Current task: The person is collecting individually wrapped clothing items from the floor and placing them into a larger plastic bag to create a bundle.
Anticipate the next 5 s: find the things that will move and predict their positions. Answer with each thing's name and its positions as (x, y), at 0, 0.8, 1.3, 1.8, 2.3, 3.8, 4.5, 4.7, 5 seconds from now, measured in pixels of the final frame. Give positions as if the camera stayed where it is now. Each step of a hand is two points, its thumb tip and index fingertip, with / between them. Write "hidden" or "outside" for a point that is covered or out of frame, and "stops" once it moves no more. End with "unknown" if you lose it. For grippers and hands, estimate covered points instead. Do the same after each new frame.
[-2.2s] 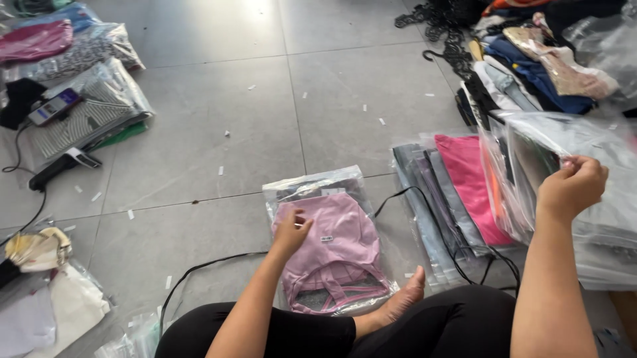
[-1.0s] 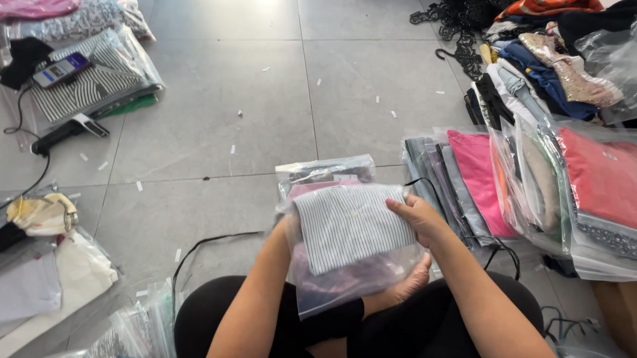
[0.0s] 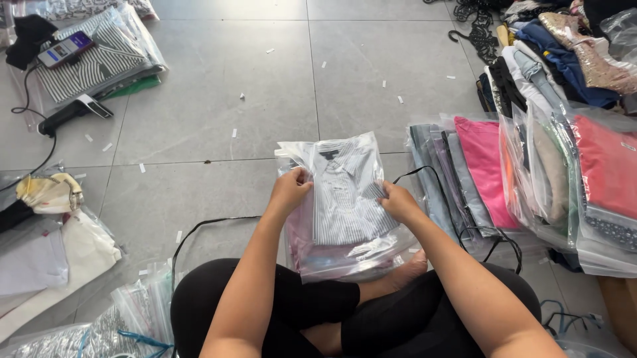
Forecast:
bagged striped collared shirt: (345, 197) (336, 205) (339, 206) (335, 210) (335, 210) hidden hidden hidden hidden
bagged red top: (609, 167) (609, 167) (609, 167) (609, 167) (635, 177) (331, 207) (337, 205) stops
left hand: (312, 187)/(308, 181) (295, 203)/(287, 194) (302, 193)/(276, 190) (305, 181)/(281, 173) (307, 182)/(289, 170) (302, 197)/(285, 188) (296, 190)/(288, 190) (293, 193)/(287, 188) (297, 190)/(289, 184)
right hand: (376, 201)/(379, 190) (380, 221)/(390, 219) (378, 204)/(396, 179) (564, 181)/(603, 195) (591, 173)/(599, 172) (377, 233)/(377, 217) (371, 226)/(381, 216) (375, 228)/(382, 216) (380, 232)/(380, 219)

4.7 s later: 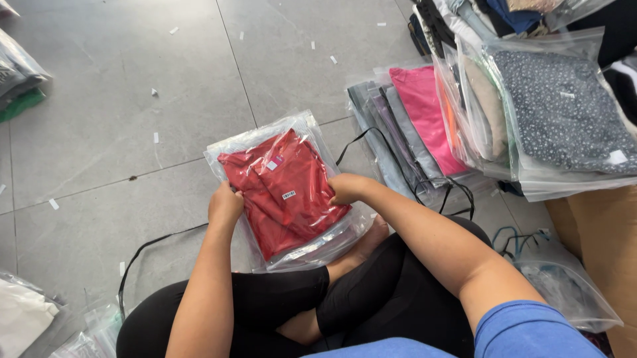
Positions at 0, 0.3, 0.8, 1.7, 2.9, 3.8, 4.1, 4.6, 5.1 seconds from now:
bagged red top: (286, 196) (287, 197) (282, 199) (278, 199) (282, 213) (282, 213) (282, 213) (282, 213) hidden
bagged navy floral garment: (560, 107) (560, 107) (560, 107) (560, 107) (560, 107) (495, 109) (313, 121) (282, 179) (280, 198)
left hand: (239, 193)/(232, 189) (241, 190)/(232, 185) (243, 198)/(230, 185) (235, 198)/(224, 187) (264, 187)/(249, 170) (263, 189)/(244, 170) (252, 166)/(247, 148) (233, 171)/(228, 170) (238, 219)/(235, 219)
right hand: (331, 206)/(336, 193) (337, 209)/(334, 196) (333, 204)/(338, 203) (334, 202)/(339, 200) (466, 116)/(498, 119) (463, 91)/(455, 98) (391, 119)/(379, 124) (344, 159)/(335, 148) (342, 183)/(337, 175)

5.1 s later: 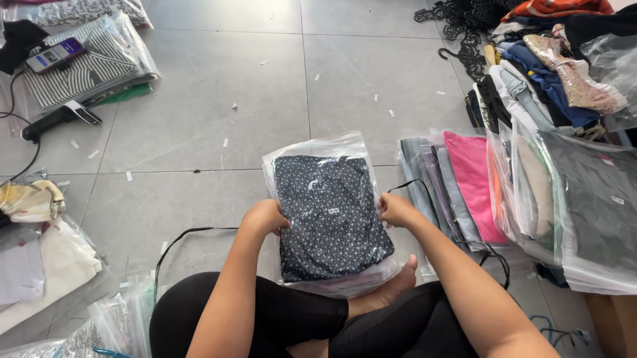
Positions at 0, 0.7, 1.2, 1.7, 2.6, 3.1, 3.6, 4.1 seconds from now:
bagged dark gray top: (599, 199) (599, 199) (599, 199) (599, 199) (572, 205) (286, 257) (308, 262) (320, 220)
left hand: (285, 225)/(280, 224) (326, 260)/(319, 255) (320, 250)/(313, 250) (321, 212)/(317, 203) (317, 226)/(314, 215) (272, 222)/(293, 210) (255, 188)/(274, 194) (249, 182)/(265, 198)
right hand: (384, 218)/(381, 210) (349, 247)/(353, 248) (373, 213)/(376, 209) (539, 195)/(565, 200) (517, 186)/(520, 188) (302, 325)/(299, 313) (362, 222)/(363, 207) (366, 214)/(371, 201)

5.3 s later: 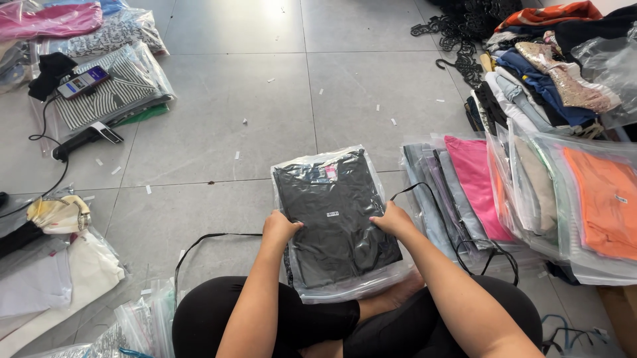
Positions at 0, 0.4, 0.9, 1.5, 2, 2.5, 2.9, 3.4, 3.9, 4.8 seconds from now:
bagged dark gray top: (333, 221) (334, 221) (332, 221) (331, 221) (331, 221) (333, 223) (335, 215) (335, 219) (333, 228) (359, 224)
left hand: (301, 225)/(279, 220) (280, 221)/(277, 213) (287, 225)/(278, 218) (281, 227)/(279, 219) (279, 226)/(279, 218) (313, 235)/(301, 229) (338, 288)/(326, 297) (337, 290)/(320, 296) (329, 300)/(317, 287) (324, 259)/(318, 247)
right hand: (371, 220)/(386, 208) (374, 220)/(386, 206) (378, 225)/(389, 211) (385, 225)/(393, 208) (386, 223)/(388, 204) (370, 225)/(375, 213) (353, 255)/(363, 257) (355, 264)/(368, 273) (354, 280)/(367, 285) (564, 217)/(587, 217)

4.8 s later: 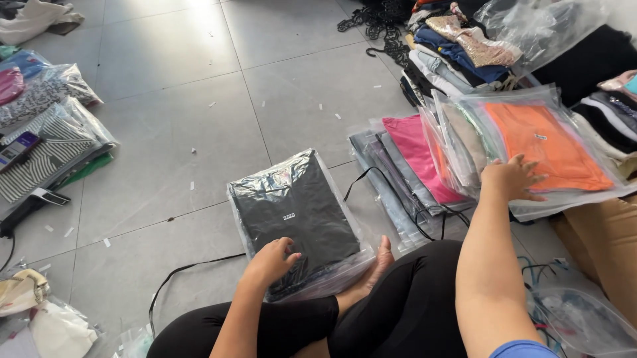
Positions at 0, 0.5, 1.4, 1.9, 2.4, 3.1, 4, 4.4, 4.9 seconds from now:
bagged orange top: (542, 145) (527, 148) (276, 220) (299, 223) (299, 224) (299, 220) (291, 225) (292, 216) (290, 213)
left hand: (296, 255)/(290, 245) (300, 256)/(294, 242) (265, 221)/(239, 205) (258, 230)/(237, 208) (263, 237)/(241, 220) (271, 207)/(254, 187) (267, 216)/(262, 215) (273, 212)/(261, 207) (261, 216)/(240, 196)
right hand: (501, 163)/(520, 157) (500, 147)/(498, 146) (331, 212)/(328, 212) (345, 225)/(345, 224) (345, 226)/(348, 225) (338, 213)/(329, 206) (323, 213)/(315, 202) (334, 214)/(324, 201) (337, 206)/(334, 204)

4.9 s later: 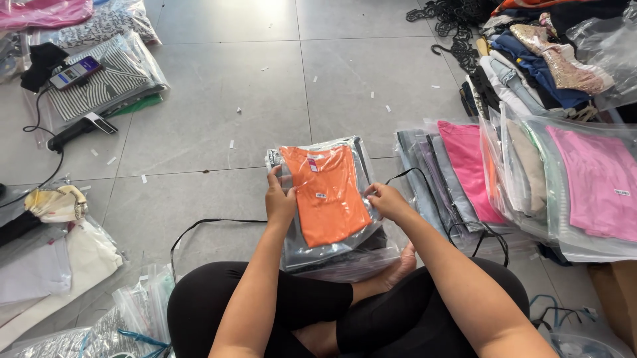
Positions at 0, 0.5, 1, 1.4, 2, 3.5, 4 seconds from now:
left hand: (295, 191)/(279, 167) (292, 200)/(273, 175) (295, 202)/(276, 192) (291, 207)/(279, 201) stops
right hand: (369, 199)/(365, 196) (370, 201)/(369, 201) (373, 209)/(381, 209) (379, 215)/(381, 213) (377, 216)/(378, 214) (374, 220)/(374, 213) (373, 220)/(373, 213)

